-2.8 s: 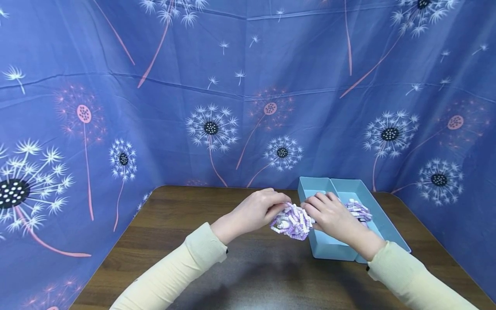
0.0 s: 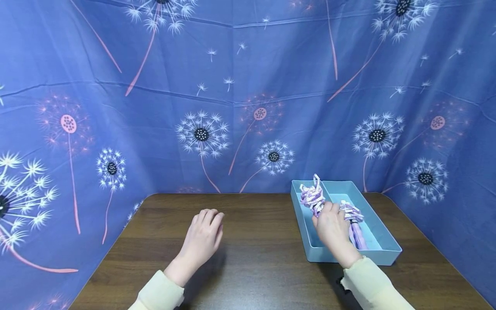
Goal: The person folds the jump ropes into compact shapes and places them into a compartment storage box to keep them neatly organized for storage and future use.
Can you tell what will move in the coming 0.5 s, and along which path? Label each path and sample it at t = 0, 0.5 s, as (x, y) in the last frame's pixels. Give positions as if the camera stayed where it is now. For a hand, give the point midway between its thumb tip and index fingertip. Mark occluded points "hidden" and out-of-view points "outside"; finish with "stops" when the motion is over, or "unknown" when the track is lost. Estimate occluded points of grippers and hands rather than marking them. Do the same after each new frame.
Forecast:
left hand: (225, 221) (222, 232)

